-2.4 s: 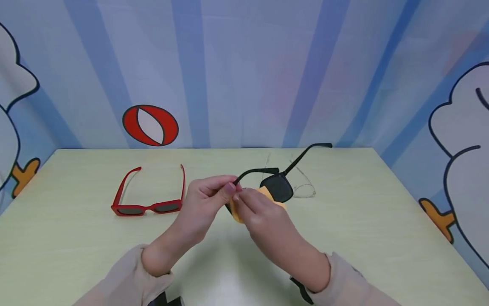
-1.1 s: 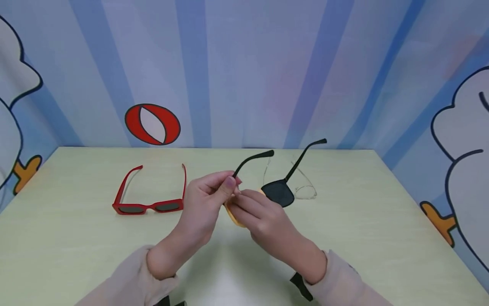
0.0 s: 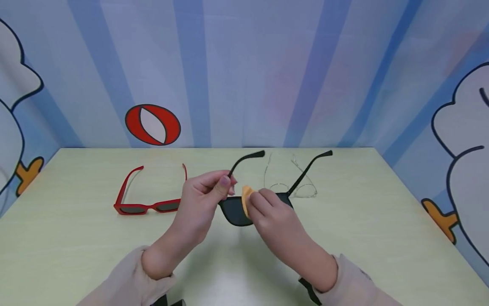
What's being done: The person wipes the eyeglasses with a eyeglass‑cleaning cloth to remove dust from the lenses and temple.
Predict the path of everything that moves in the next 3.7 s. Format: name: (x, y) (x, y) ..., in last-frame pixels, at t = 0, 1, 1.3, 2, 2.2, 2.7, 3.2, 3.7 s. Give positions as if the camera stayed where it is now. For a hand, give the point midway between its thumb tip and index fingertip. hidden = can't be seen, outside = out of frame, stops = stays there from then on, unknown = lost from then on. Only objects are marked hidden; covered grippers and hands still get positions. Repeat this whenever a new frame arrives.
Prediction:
black sunglasses: (256, 200) (251, 194) (248, 197) (231, 203) (235, 205) (249, 199) (245, 198) (243, 203)
orange cleaning cloth: (247, 200) (239, 209) (267, 191) (255, 214) (255, 216) (262, 202) (268, 201) (259, 210)
left hand: (234, 177) (227, 170) (221, 173) (204, 162) (207, 164) (230, 178) (221, 177) (216, 172)
right hand: (251, 198) (241, 206) (265, 188) (258, 211) (256, 215) (261, 200) (264, 196) (262, 206)

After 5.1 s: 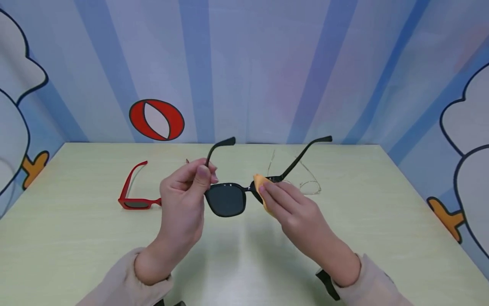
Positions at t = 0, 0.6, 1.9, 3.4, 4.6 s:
black sunglasses: (248, 190) (245, 192) (268, 208) (270, 188) (262, 178)
orange cleaning cloth: (261, 190) (262, 195) (289, 205) (238, 199) (255, 192)
left hand: (215, 163) (208, 161) (225, 213) (230, 195) (228, 190)
right hand: (264, 193) (266, 193) (285, 188) (243, 196) (255, 191)

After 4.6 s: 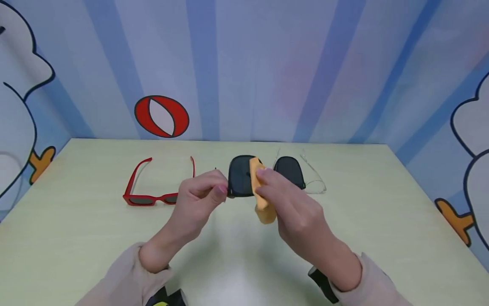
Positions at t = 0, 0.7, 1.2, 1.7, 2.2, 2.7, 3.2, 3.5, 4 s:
black sunglasses: (267, 178) (274, 181) (281, 186) (290, 194) (280, 191) (282, 189) (269, 171) (283, 181) (269, 178)
orange cleaning cloth: (261, 191) (271, 187) (246, 205) (251, 206) (260, 204) (268, 195) (270, 186) (251, 199) (291, 182)
left hand: (234, 188) (235, 197) (240, 196) (253, 202) (237, 200) (244, 205) (234, 189) (245, 192) (226, 186)
right hand: (261, 190) (267, 181) (249, 205) (250, 194) (259, 207) (264, 187) (268, 183) (254, 199) (291, 176)

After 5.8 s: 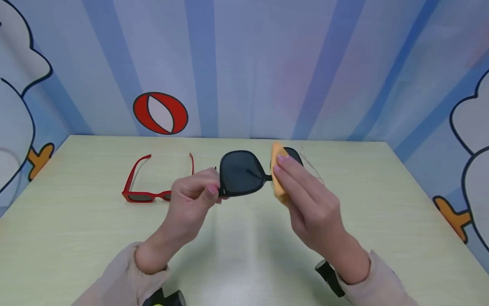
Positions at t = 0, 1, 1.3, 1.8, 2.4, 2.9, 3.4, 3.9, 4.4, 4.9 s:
black sunglasses: (268, 177) (272, 182) (264, 175) (268, 171) (261, 147) (254, 139) (258, 132) (268, 134) (257, 129) (251, 128)
orange cleaning cloth: (278, 173) (301, 174) (309, 182) (301, 185) (281, 185) (279, 191) (265, 194) (242, 201) (246, 206) (253, 205)
left hand: (225, 189) (229, 194) (220, 179) (222, 176) (208, 160) (205, 156) (226, 159) (238, 162) (222, 157) (220, 160)
right hand: (277, 175) (298, 162) (300, 166) (299, 173) (283, 175) (280, 183) (265, 193) (241, 190) (249, 199) (257, 198)

